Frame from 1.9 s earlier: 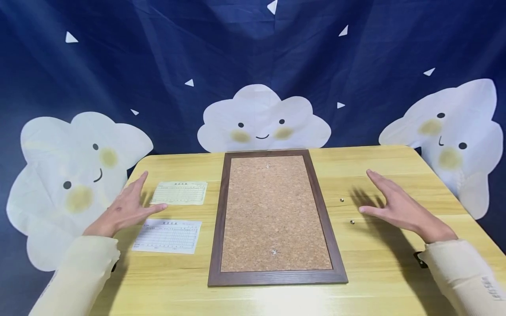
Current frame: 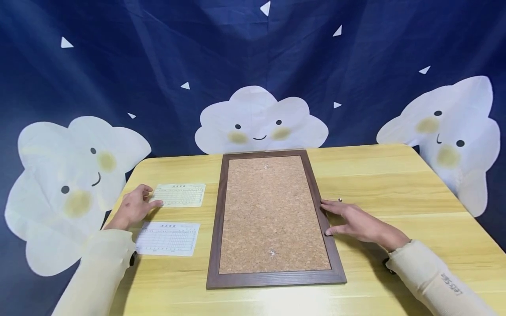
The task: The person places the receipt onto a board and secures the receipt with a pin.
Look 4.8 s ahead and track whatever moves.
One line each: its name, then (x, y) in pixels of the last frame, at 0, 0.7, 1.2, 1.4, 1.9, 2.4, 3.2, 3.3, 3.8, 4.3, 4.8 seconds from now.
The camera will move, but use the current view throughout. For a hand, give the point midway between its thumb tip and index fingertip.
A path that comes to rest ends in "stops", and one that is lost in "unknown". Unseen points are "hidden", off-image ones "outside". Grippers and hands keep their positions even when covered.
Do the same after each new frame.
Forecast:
pale yellow receipt: (178, 196) (178, 196) (175, 195) (177, 194) (178, 190) (181, 182) (183, 181) (185, 181) (189, 182) (198, 176) (205, 175)
left hand: (154, 197) (149, 203) (146, 203) (148, 200) (150, 192) (151, 180) (158, 174) (160, 173) (166, 170) (173, 166) (182, 165)
right hand: (323, 219) (323, 221) (323, 220) (323, 221) (323, 220) (323, 221) (323, 221) (323, 221) (322, 219) (315, 213) (303, 205)

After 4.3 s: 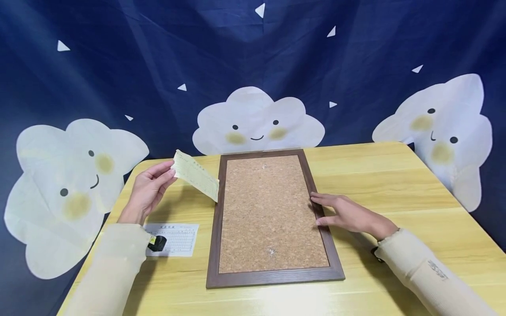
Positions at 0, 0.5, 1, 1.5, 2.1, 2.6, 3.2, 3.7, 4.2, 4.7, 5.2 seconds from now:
pale yellow receipt: (196, 176) (204, 175) (212, 173) (222, 172) (235, 169) (243, 166) (246, 164) (250, 165) (250, 165) (255, 171) (260, 178)
left hand: (172, 167) (180, 166) (189, 165) (199, 163) (213, 162) (224, 158) (224, 159) (224, 163) (223, 167) (228, 175) (236, 184)
right hand: (312, 211) (301, 203) (289, 196) (280, 190) (273, 187) (270, 184) (265, 180) (273, 175) (277, 168) (279, 171) (284, 177)

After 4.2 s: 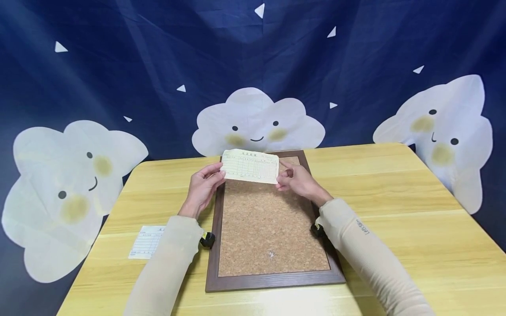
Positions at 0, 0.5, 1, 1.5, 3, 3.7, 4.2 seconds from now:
pale yellow receipt: (250, 167) (254, 172) (260, 180) stops
left hand: (222, 168) (227, 177) (235, 185) (238, 187) (239, 183) stops
right hand: (277, 169) (279, 172) (284, 178) stops

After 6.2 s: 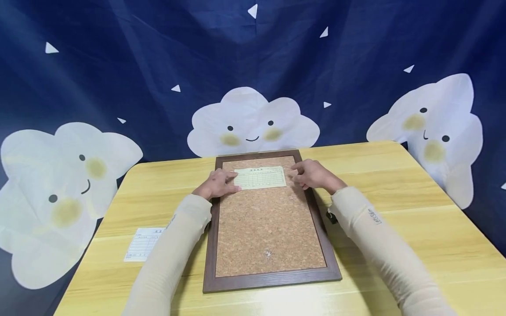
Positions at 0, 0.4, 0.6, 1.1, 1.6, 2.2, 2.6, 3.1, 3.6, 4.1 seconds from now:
small metal thumbtack: hidden (333, 198) (333, 198) (333, 198) (333, 198) (333, 198) (333, 197) (333, 197) (331, 194) (327, 185)
right hand: (291, 173) (301, 171) (307, 171) (319, 175) (327, 182) (333, 196) (333, 200) (332, 201) (333, 195) (327, 187)

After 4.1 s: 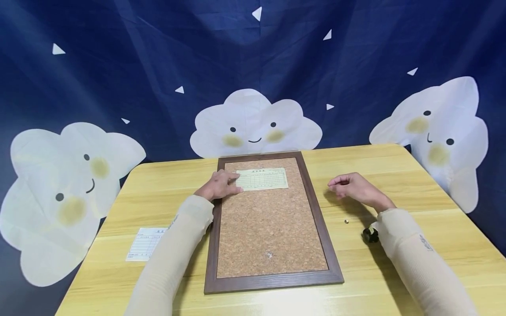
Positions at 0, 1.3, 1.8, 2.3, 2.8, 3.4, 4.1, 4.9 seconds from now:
small metal thumbtack: (329, 187) (293, 173) (286, 170) (281, 169) (278, 168) (276, 169) stops
right hand: (329, 189) (296, 175) (287, 171) (281, 170) (277, 168) (276, 170) stops

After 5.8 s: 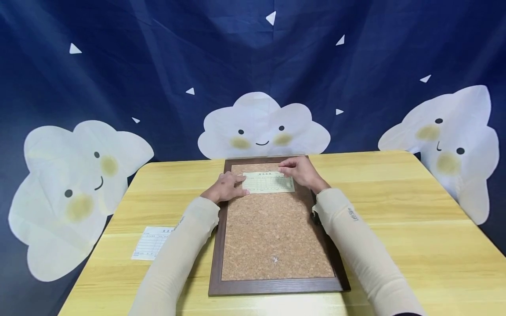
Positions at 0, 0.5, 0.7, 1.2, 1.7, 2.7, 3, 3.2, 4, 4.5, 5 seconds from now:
small metal thumbtack: (279, 168) (277, 166) (276, 166) (274, 164) (270, 166) (269, 171) stops
right hand: (277, 168) (275, 167) (275, 167) (275, 165) (270, 167) (269, 172) stops

